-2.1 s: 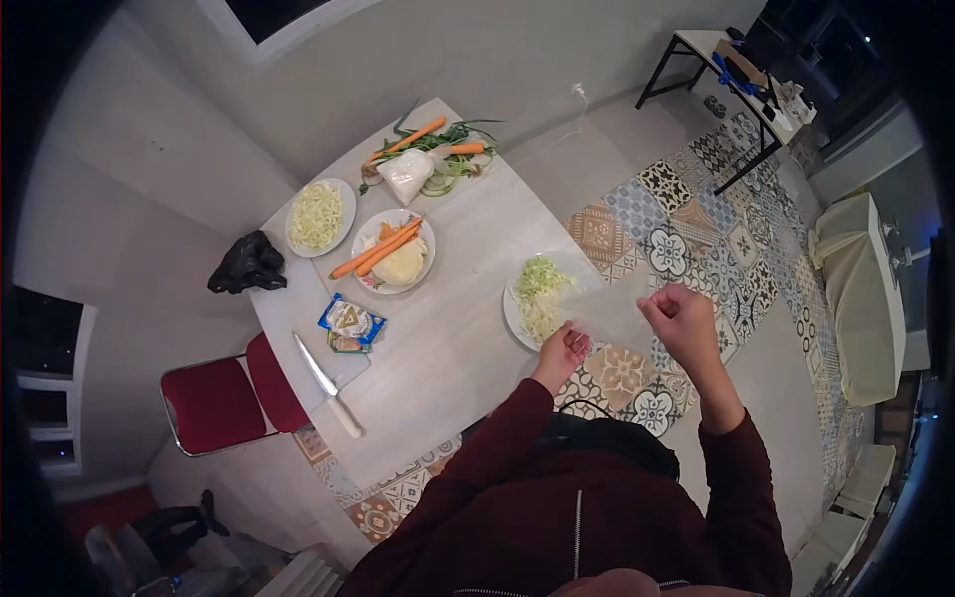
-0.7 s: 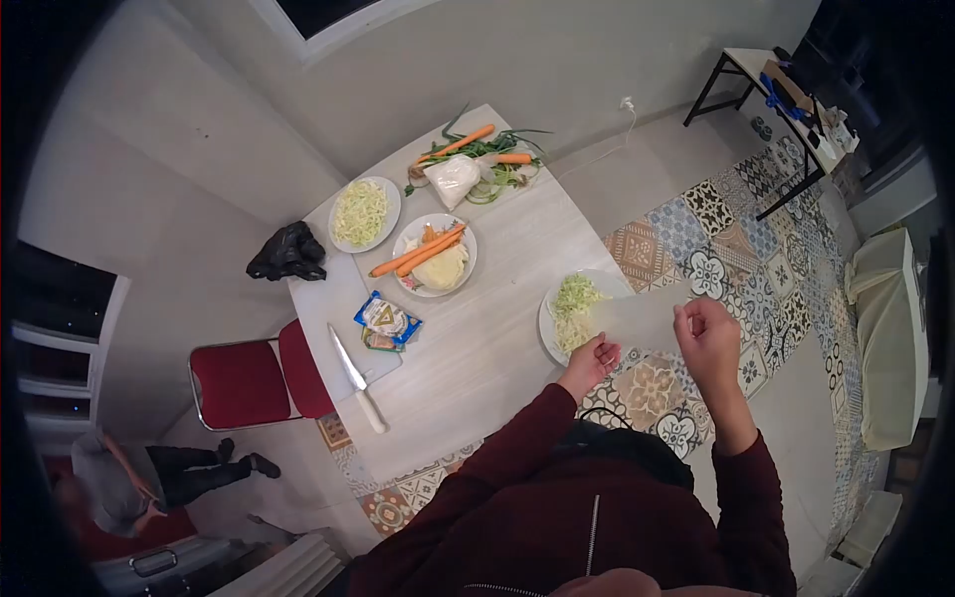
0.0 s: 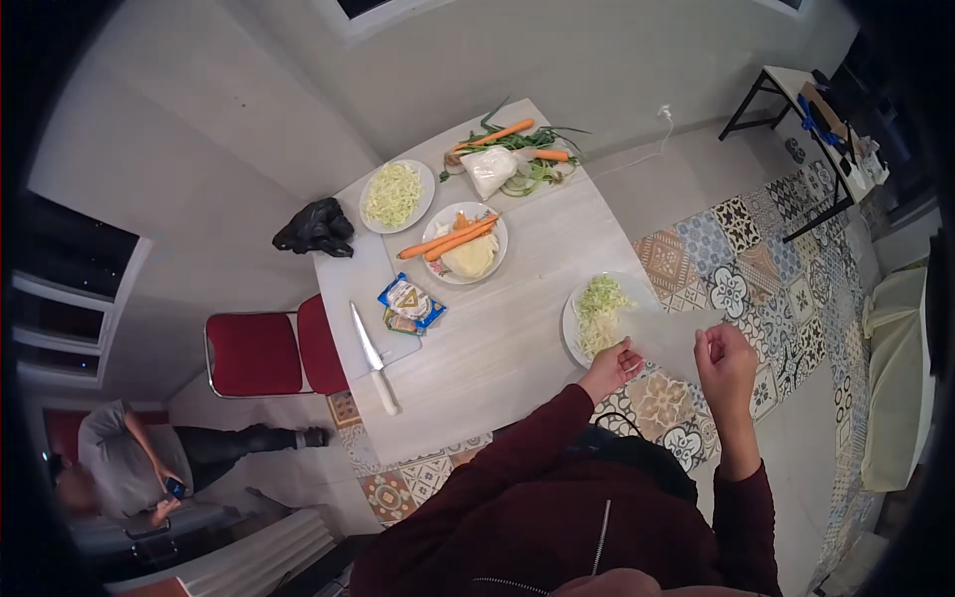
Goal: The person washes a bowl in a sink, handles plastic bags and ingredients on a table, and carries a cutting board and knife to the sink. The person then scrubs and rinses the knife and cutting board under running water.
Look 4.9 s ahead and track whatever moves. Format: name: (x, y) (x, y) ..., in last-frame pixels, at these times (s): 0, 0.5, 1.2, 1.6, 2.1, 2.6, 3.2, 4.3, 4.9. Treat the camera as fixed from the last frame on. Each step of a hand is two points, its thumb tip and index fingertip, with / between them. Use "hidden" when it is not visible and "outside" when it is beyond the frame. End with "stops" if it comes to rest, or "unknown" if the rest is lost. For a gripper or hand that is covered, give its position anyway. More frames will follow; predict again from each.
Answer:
clear plastic bag: (664, 337) (678, 342) (678, 353) (658, 368) (472, 384) (529, 372) stops
black plastic bag: (315, 228) (315, 228) (315, 228) (315, 228) (315, 228) (316, 228) (302, 233) (535, 284) (524, 287)
left hand: (626, 340)/(630, 344) (627, 340)/(632, 344) (624, 338)/(628, 344) (580, 333)/(587, 335) (410, 345)/(412, 336) (293, 247)/(291, 246) (255, 265)/(251, 239) (451, 289)/(457, 266) (395, 333)/(396, 342)
right hand: (706, 335)/(714, 344) (720, 345)/(725, 356) (719, 359)/(722, 370) (702, 332)/(719, 322) (465, 345)/(470, 318) (495, 326)/(520, 306) (421, 318)/(430, 284) (539, 353)/(554, 348) (395, 296)/(402, 285)

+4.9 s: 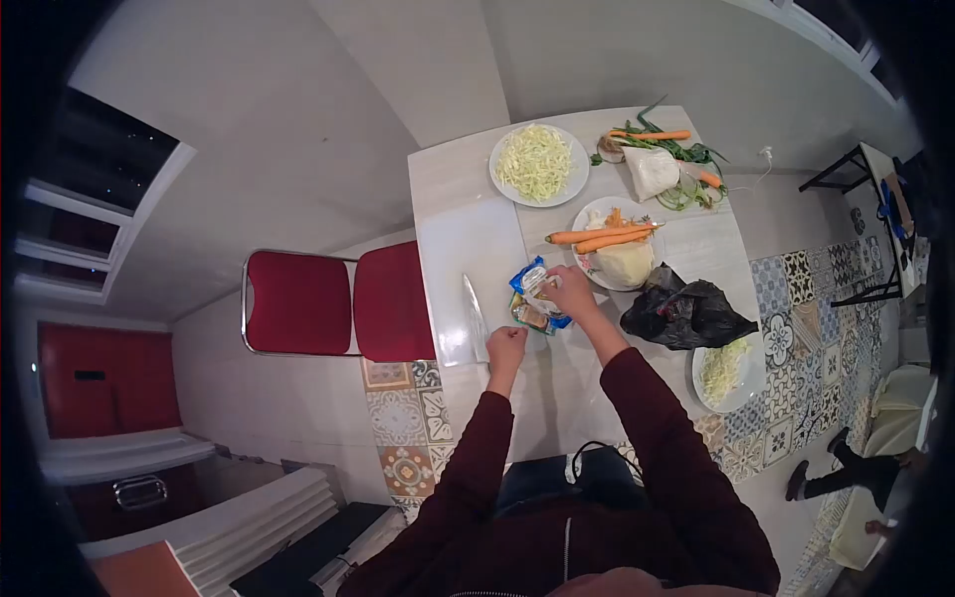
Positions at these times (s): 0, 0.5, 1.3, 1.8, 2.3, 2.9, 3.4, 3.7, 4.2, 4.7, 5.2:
black plastic bag: (683, 313) (683, 313) (683, 313) (692, 309) (687, 313) (696, 289) (693, 290) (686, 290) (686, 290) (684, 297) (670, 293)
blue and white packet: (537, 287) (533, 285) (583, 381) (677, 345) (663, 313) hidden hidden hidden hidden hidden hidden
small green seasoning sachet: (530, 315) (531, 316) (547, 366) (570, 373) (570, 373) (570, 373) (569, 382) (556, 370) (613, 384) (717, 291) hidden
left hand: (523, 327)/(518, 335) (526, 325)/(523, 332) (540, 378)/(530, 378) (653, 325)/(649, 304) (666, 344)/(659, 317) (676, 323)/(668, 292) (680, 301)/(679, 282) (663, 300)/(665, 279) (660, 300)/(662, 278) (679, 322)/(672, 289) (678, 318)/(671, 280)
right hand: (545, 287)/(552, 275) (533, 303)/(550, 273) (599, 383)/(603, 357) (702, 349)/(698, 337) (683, 306)/(681, 298) (690, 308)/(686, 294) (575, 374)/(576, 365) (568, 370)/(577, 366) (625, 373)/(628, 370) (726, 286)/(723, 278) (687, 284)/(689, 276)

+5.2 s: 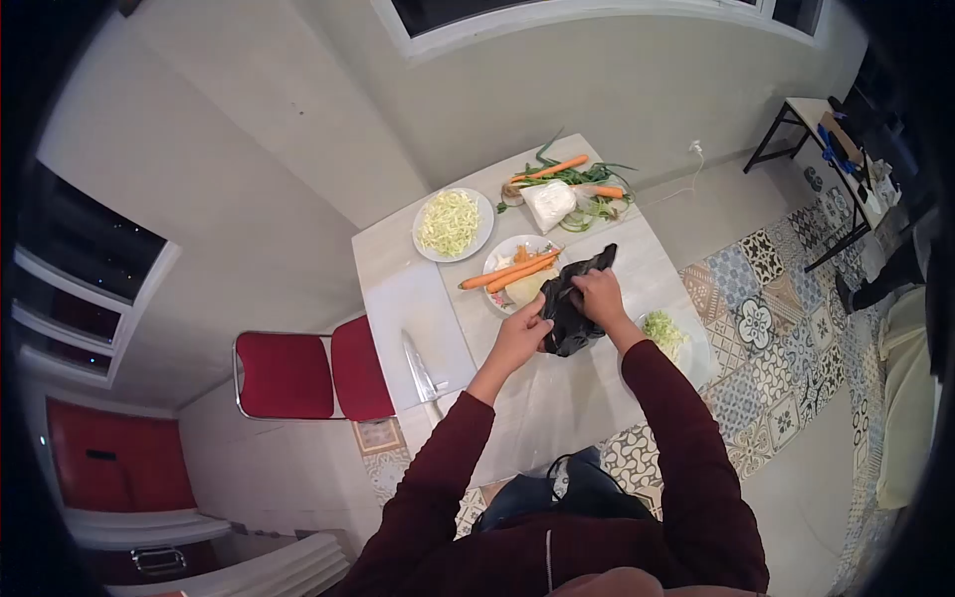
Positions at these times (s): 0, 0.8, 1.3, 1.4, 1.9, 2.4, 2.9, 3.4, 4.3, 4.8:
clear plastic bag: (540, 418) (540, 418) (540, 418) (540, 418) (509, 432) (440, 430) (440, 430) (440, 430) hidden hidden
white-handled kitchen knife: (422, 376) (422, 376) (422, 376) (422, 376) (414, 375) (402, 377) (362, 368) (353, 376) (420, 453) (793, 565)
white cutting board: (418, 331) (418, 331) (418, 331) (418, 331) (418, 331) (418, 331) (412, 332) (412, 347) (512, 386) (809, 529)
left hand: (550, 323)/(542, 293) (540, 336)/(524, 313) (566, 339)/(554, 310) (561, 344)/(553, 319) (439, 419)/(422, 419) (429, 418)/(415, 420) (394, 397)/(389, 399) (383, 407)/(381, 406) (445, 490)/(432, 460) (748, 563)/(752, 539)
right hand: (576, 294)/(575, 286) (583, 292)/(585, 290) (582, 283)/(581, 285) (581, 287)/(580, 288) (534, 419)/(522, 412) (526, 392)/(523, 383) (460, 383)/(474, 361) (456, 391)/(460, 384) (585, 485)/(588, 475) (795, 583)/(792, 570)

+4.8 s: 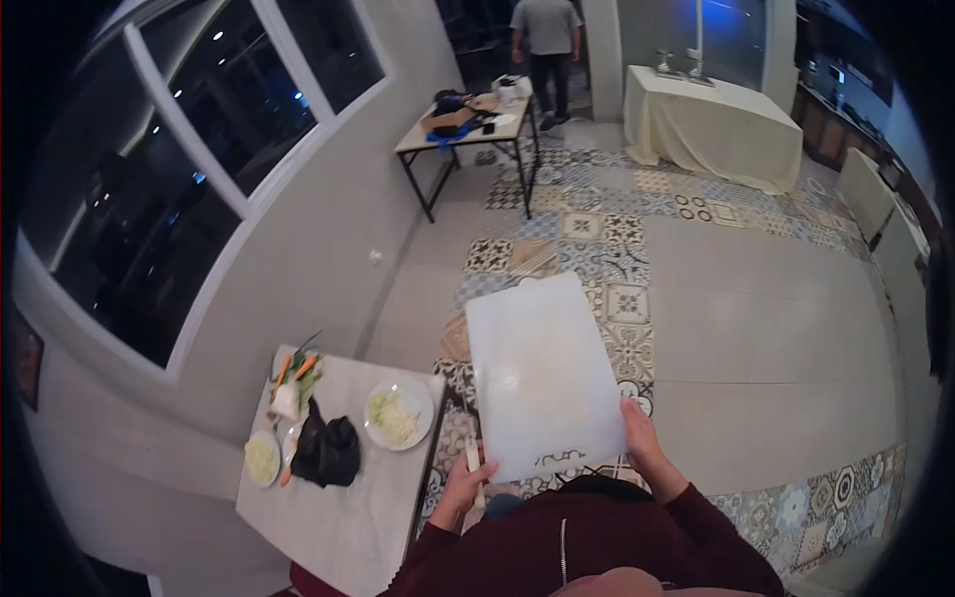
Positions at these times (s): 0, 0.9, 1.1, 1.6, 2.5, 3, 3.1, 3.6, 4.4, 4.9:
white-handled kitchen knife: (469, 433) (663, 192) (694, 180) (758, 153) (822, 143) (820, 125) (817, 123) (822, 112) (836, 117) (834, 109)
white cutting board: (545, 376) (700, 210) (724, 208) (774, 171) (832, 161) (830, 139) (826, 136) (828, 124) (839, 128) (840, 118)
left hand: (495, 462)/(489, 446) (643, 235)/(643, 230) (674, 214)/(674, 210) (744, 175)/(740, 175) (813, 152)/(809, 152) (820, 137)/(814, 137) (818, 136)/(812, 137) (822, 124)/(818, 118) (834, 124)/(831, 123) (833, 114)/(831, 114)
right hand: (625, 401)/(610, 400) (717, 246)/(725, 247) (735, 244)/(744, 246) (788, 191)/(793, 194) (834, 169)/(838, 174) (840, 152)/(841, 154) (837, 151)/(838, 152) (838, 139)/(839, 140) (847, 134)/(847, 135) (845, 123)/(846, 125)

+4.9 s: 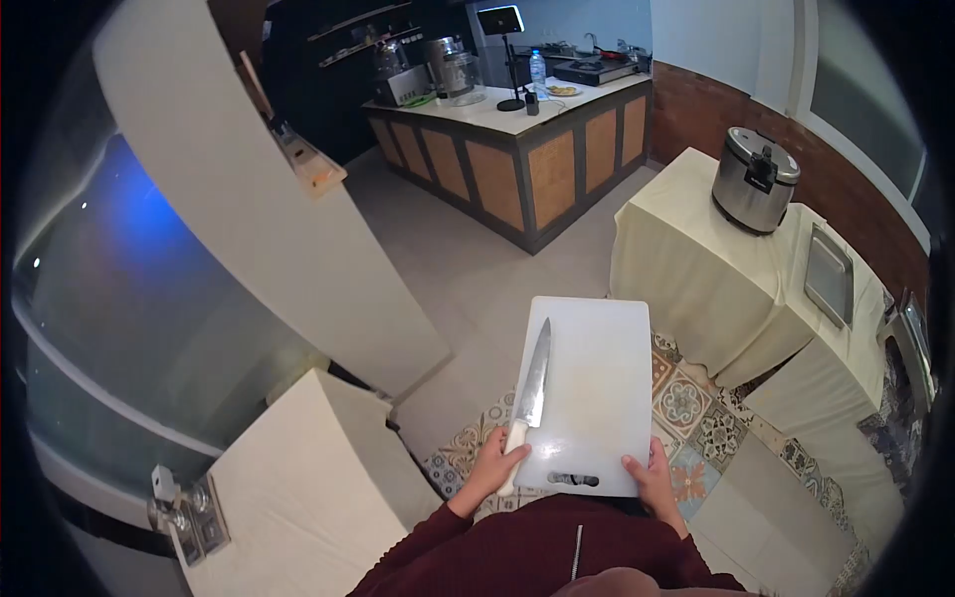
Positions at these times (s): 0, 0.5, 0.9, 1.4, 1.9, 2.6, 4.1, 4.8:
white-handled kitchen knife: (530, 400) (496, 245) (432, 197) (410, 149) (372, 142) (342, 132) (334, 108) (355, 93)
white cutting board: (583, 394) (529, 229) (457, 181) (430, 138) (386, 131) (353, 124) (342, 104) (360, 91)
left hand: (528, 447)/(518, 433) (505, 268)/(494, 271) (440, 210)/(433, 215) (414, 156)/(410, 160) (379, 145)/(376, 150) (343, 134)/(341, 138) (333, 110)/(332, 112) (350, 96)/(351, 96)
right hand: (626, 459)/(635, 439) (572, 247)/(573, 240) (486, 186)/(488, 183) (450, 142)/(454, 141) (404, 127)/(407, 128) (364, 122)/(368, 123) (346, 104)/(350, 104) (356, 94)/(360, 94)

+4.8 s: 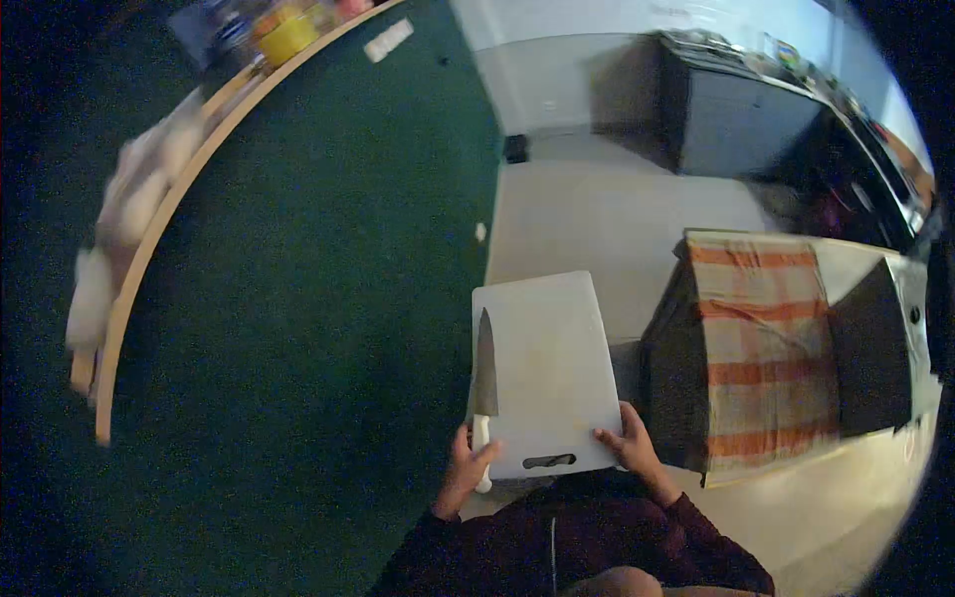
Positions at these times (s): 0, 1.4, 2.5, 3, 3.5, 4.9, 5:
white-handled kitchen knife: (485, 391) (624, 85) (735, 57) (756, 46) (751, 46) (762, 58) (772, 61)
white cutting board: (545, 375) (654, 99) (754, 66) (772, 58) (763, 57) (770, 65) (770, 65)
left hand: (497, 443)/(481, 427) (614, 93)/(610, 95) (732, 59)/(729, 62) (758, 50)/(755, 51) (751, 51)/(748, 50) (759, 59)/(757, 56) (759, 61)/(757, 59)
right hand: (595, 434)/(606, 411) (651, 116)/(665, 123) (756, 65)/(761, 71) (781, 65)/(782, 70) (782, 59)/(781, 61) (759, 45)/(760, 48) (758, 47)/(758, 50)

